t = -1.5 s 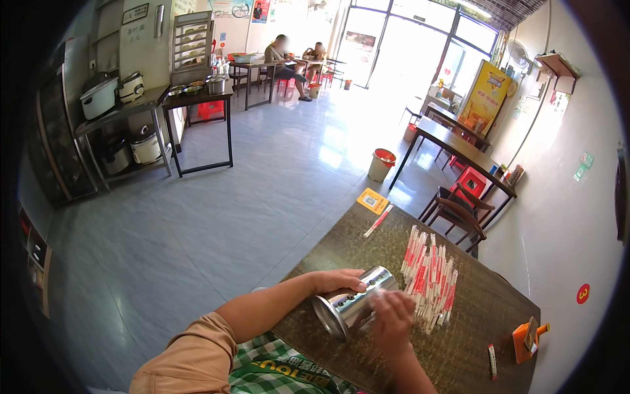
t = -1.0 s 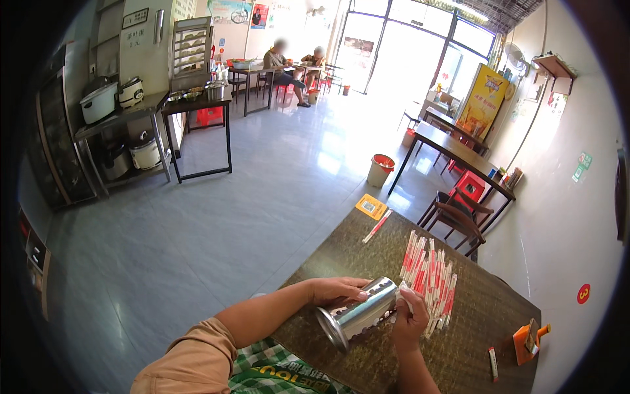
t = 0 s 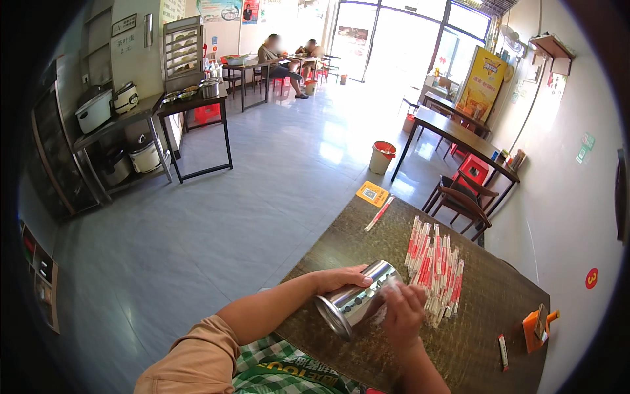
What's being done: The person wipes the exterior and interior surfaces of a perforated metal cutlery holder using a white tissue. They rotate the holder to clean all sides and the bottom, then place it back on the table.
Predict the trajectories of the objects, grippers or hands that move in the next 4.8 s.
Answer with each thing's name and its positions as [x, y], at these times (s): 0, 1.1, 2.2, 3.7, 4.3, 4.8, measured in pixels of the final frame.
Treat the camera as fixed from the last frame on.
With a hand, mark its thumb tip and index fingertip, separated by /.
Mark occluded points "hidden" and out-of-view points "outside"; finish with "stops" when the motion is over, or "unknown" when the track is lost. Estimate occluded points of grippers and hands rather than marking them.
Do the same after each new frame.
white tissue: [390, 286] [350, 310] [399, 279] [388, 288] [347, 314] [353, 307]
right hand: [388, 296]/[385, 289] [369, 314]/[361, 307] [398, 292]/[398, 284] [382, 302]/[381, 293] [360, 321]/[354, 316] [362, 318]/[357, 313]

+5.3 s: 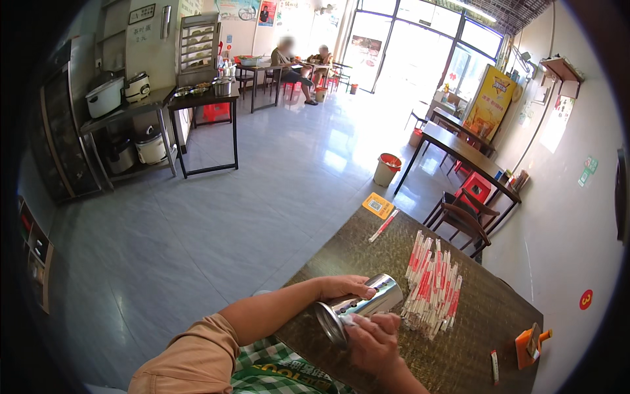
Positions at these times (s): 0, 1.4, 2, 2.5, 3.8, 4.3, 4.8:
white tissue: [348, 321] [405, 288] [397, 289] [393, 286] [394, 290] [392, 295] [394, 290]
left hand: [373, 292]/[379, 294] [368, 287]/[379, 287] [367, 283]/[374, 285] [365, 284]/[373, 286] [365, 281]/[370, 292] [361, 279]/[366, 293] [365, 280]/[372, 281]
right hand: [359, 329]/[354, 322] [402, 298]/[404, 293] [395, 301]/[398, 293] [385, 307]/[384, 296] [387, 307]/[384, 300] [385, 308]/[383, 301] [394, 301]/[395, 293]

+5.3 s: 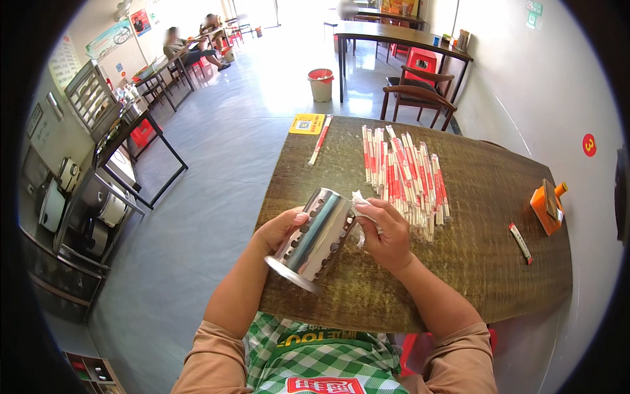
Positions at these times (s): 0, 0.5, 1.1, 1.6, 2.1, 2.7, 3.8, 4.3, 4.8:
white tissue: [359, 204] [343, 212] [323, 260] [342, 231] [350, 223] [349, 222] [346, 205] [345, 210] [340, 214]
left hand: [304, 214]/[321, 215] [300, 207]/[325, 213] [306, 209]/[331, 218] [307, 209]/[334, 217] [308, 207]/[334, 219] [309, 207]/[331, 218] [304, 207]/[328, 215] [307, 209]/[327, 218] [308, 212]/[328, 220]
right hand: [358, 217]/[359, 207] [344, 235]/[338, 227] [333, 263]/[324, 258] [344, 244]/[337, 240] [349, 240]/[341, 236] [351, 235]/[345, 231] [350, 230]/[339, 220] stops

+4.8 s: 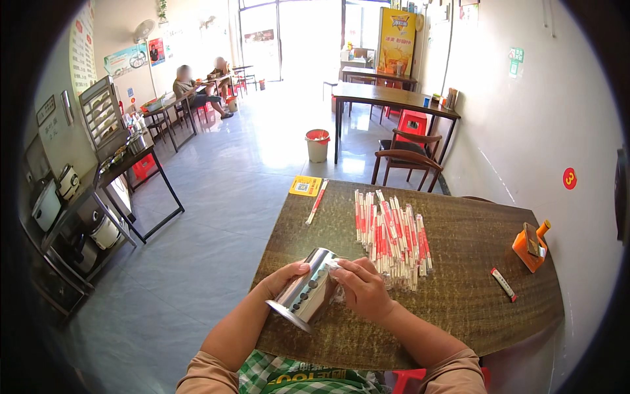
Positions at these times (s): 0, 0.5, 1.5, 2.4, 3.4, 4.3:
white tissue: [334, 267] [321, 282] [335, 265] [335, 268] [320, 288] [335, 274]
right hand: [341, 278]/[334, 272] [335, 296]/[324, 289] [344, 281]/[337, 275] [341, 282]/[334, 275] [334, 295]/[322, 293] [343, 288]/[333, 282]

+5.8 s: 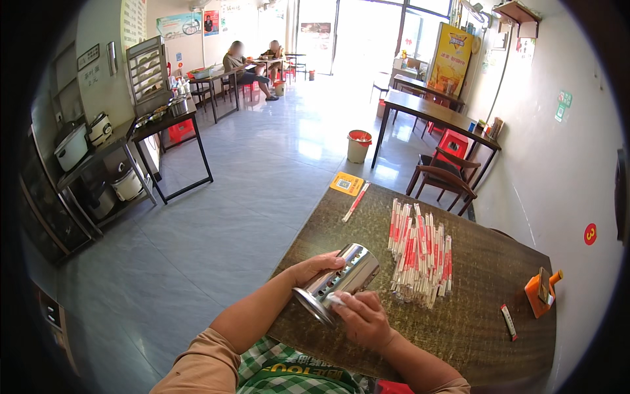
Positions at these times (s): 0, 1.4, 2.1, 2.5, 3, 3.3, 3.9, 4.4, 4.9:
white tissue: [335, 299] [364, 271] [339, 296] [364, 275] [361, 280] [354, 286] [370, 272] [353, 282] [333, 303]
left hand: [342, 259]/[356, 259] [340, 260]/[354, 261] [343, 264]/[357, 263] [344, 264]/[358, 262] [344, 265]/[358, 264] [345, 264]/[359, 263] [347, 265]/[357, 273] [340, 265]/[351, 273] [345, 264]/[356, 272]
right hand: [346, 310]/[336, 303] [362, 289]/[358, 282] [349, 306]/[341, 301] [365, 290]/[360, 284] [363, 294]/[358, 287] [358, 299]/[352, 293] [368, 287]/[364, 282] [358, 300]/[353, 290] [347, 313]/[339, 307]

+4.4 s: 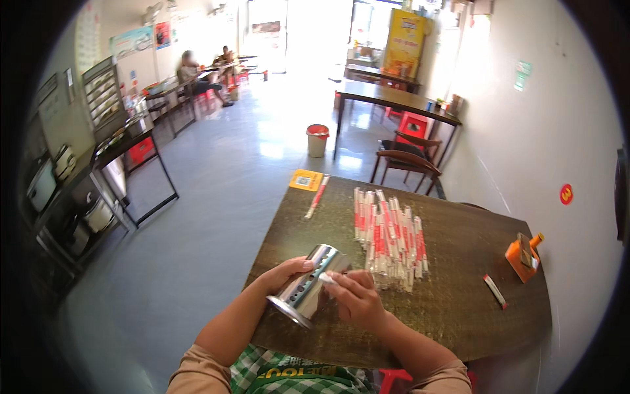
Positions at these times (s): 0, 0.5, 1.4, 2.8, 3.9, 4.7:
white tissue: [326, 279] [310, 303] [353, 254] [341, 264] [308, 307] [330, 278]
right hand: [334, 296]/[327, 287] [325, 310]/[316, 306] [355, 268]/[354, 260] [344, 281]/[332, 273] [325, 309]/[310, 306] [339, 289]/[325, 284]

